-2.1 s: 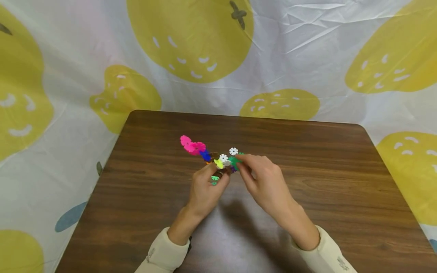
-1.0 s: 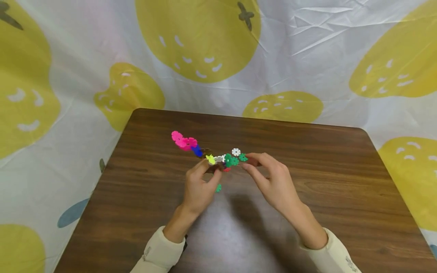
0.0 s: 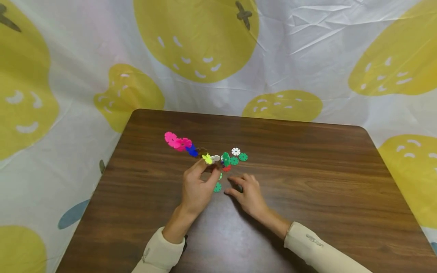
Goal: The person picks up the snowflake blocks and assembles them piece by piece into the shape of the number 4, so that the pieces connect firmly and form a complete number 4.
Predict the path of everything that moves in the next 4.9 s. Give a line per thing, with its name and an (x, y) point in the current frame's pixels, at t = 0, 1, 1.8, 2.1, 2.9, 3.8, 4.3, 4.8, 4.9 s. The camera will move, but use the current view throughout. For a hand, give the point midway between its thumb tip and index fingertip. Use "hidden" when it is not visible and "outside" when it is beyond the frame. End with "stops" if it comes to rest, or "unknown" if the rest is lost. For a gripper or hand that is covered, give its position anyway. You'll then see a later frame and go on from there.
multicolored snowflake block assembly: (203, 156) (200, 154) (211, 157) (214, 158) (223, 159) (219, 157) (213, 156) stops
green snowflake block: (218, 187) (216, 185) (261, 167) (271, 161) (262, 159) (248, 159) (242, 159) stops
left hand: (222, 163) (218, 162) (229, 166) (233, 168) (237, 173) (234, 169) (230, 168) stops
right hand: (229, 183) (220, 181) (259, 163) (265, 157) (256, 157) (249, 160) (260, 152) (265, 159) (264, 160)

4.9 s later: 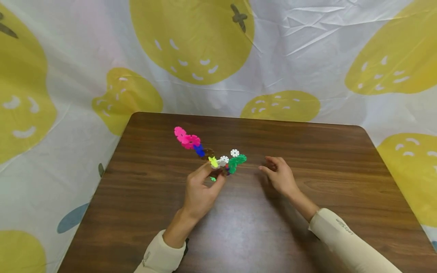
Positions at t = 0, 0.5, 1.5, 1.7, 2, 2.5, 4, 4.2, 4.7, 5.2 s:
multicolored snowflake block assembly: (209, 157) (205, 157) (208, 158) (210, 158) (212, 159) (215, 159) stops
green snowflake block: (236, 161) (232, 160) (236, 161) (238, 161) (239, 162) (243, 163) (245, 163) (245, 163) (244, 163) (241, 163)
green snowflake block: (243, 158) (243, 158) (248, 166) (254, 163) (262, 159) (262, 157) (253, 156) (252, 156) (250, 156) (245, 156)
right hand: (262, 161) (250, 158) (250, 163) (256, 161) (263, 155) (265, 153) (256, 153) (255, 153) (253, 154) (248, 154)

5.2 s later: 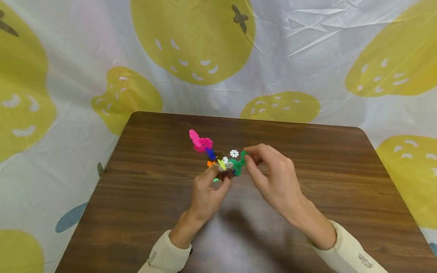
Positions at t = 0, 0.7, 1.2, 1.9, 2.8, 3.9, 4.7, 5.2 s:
multicolored snowflake block assembly: (217, 160) (209, 159) (203, 163) (195, 164) (192, 162) (195, 161) stops
green snowflake block: (240, 164) (236, 161) (231, 164) (225, 162) (221, 160) (225, 160) (222, 159) (226, 159)
green snowflake block: (244, 157) (242, 155) (237, 158) (227, 155) (223, 153) (227, 153) stops
white snowflake block: (234, 153) (234, 153) (234, 153) (234, 153) (234, 153) (251, 156) (269, 143) (264, 138)
left hand: (231, 172) (228, 166) (229, 164) (222, 163) (219, 161) (221, 162) (221, 160) (224, 160)
right hand: (247, 155) (245, 152) (239, 157) (263, 153) (240, 152) (250, 154) (265, 142) (261, 137)

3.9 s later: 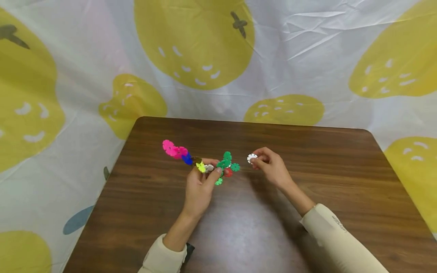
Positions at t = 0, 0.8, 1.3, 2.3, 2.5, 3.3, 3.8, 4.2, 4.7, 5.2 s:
green snowflake block: (225, 163) (222, 162) (226, 161) (234, 165) (234, 166) (234, 165) (232, 165) (231, 166) (220, 162) (220, 162)
green snowflake block: (227, 156) (225, 155) (228, 155) (236, 157) (237, 158) (236, 159) (233, 160) (231, 161) (222, 158) (223, 158)
white snowflake block: (252, 159) (267, 147) (258, 141) (242, 148) (241, 150) (237, 154) (232, 153) (231, 155) (224, 153) (224, 153)
right hand: (252, 157) (266, 145) (260, 140) (249, 148) (248, 150) (245, 154) (242, 153) (241, 152) (262, 146) (261, 163)

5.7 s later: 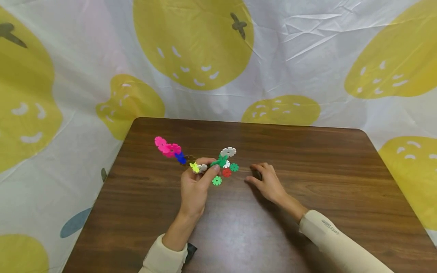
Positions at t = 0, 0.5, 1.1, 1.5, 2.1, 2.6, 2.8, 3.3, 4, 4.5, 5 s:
multicolored snowflake block assembly: (191, 164) (190, 162) (191, 157) (192, 158) (193, 159) (195, 160) (195, 160) (198, 162) (203, 164) (205, 165) (208, 167)
green snowflake block: (222, 162) (221, 161) (220, 161) (221, 162) (223, 164) (224, 164) (224, 163) (226, 165) (231, 165) stops
green snowflake block: (224, 158) (223, 157) (223, 156) (224, 158) (225, 159) (227, 159) (226, 159) (229, 161) (233, 161) stops
white snowflake block: (229, 152) (227, 151) (226, 149) (228, 151) (229, 153) (231, 154) (230, 153) (233, 156) (238, 157) stops
green snowflake block: (234, 167) (234, 167) (235, 167) (240, 169) (248, 170) (263, 160) (267, 157) (273, 152) (260, 144) (255, 150) (253, 152)
left hand: (220, 163) (220, 163) (220, 162) (221, 164) (221, 165) (223, 165) (223, 165) (225, 166) (228, 166) stops
right hand: (250, 170) (242, 166) (235, 165) (240, 166) (247, 166) (258, 157) (261, 154) (267, 148) (258, 143) (253, 147) (251, 148)

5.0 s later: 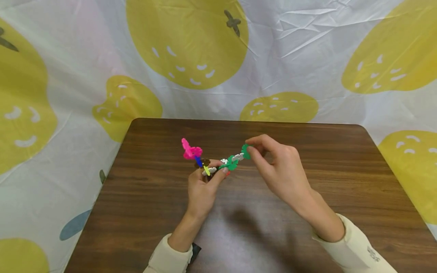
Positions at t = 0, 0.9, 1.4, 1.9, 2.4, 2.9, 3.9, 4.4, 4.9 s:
multicolored snowflake block assembly: (206, 167) (202, 168) (202, 169) (199, 166) (200, 167) (195, 168) (191, 167) stops
green snowflake block: (233, 160) (230, 160) (228, 160) (225, 161) (224, 163) (220, 163) (215, 161) stops
white snowflake block: (238, 157) (236, 157) (232, 156) (228, 152) (225, 155) (220, 155) (215, 155) stops
green snowflake block: (246, 152) (243, 152) (239, 152) (233, 145) (229, 146) (224, 147) (219, 146) stops
left hand: (229, 165) (226, 165) (225, 164) (226, 161) (229, 162) (223, 162) (218, 162) stops
right hand: (248, 147) (246, 148) (242, 146) (236, 139) (228, 142) (250, 151) (234, 168) (230, 170) (227, 171)

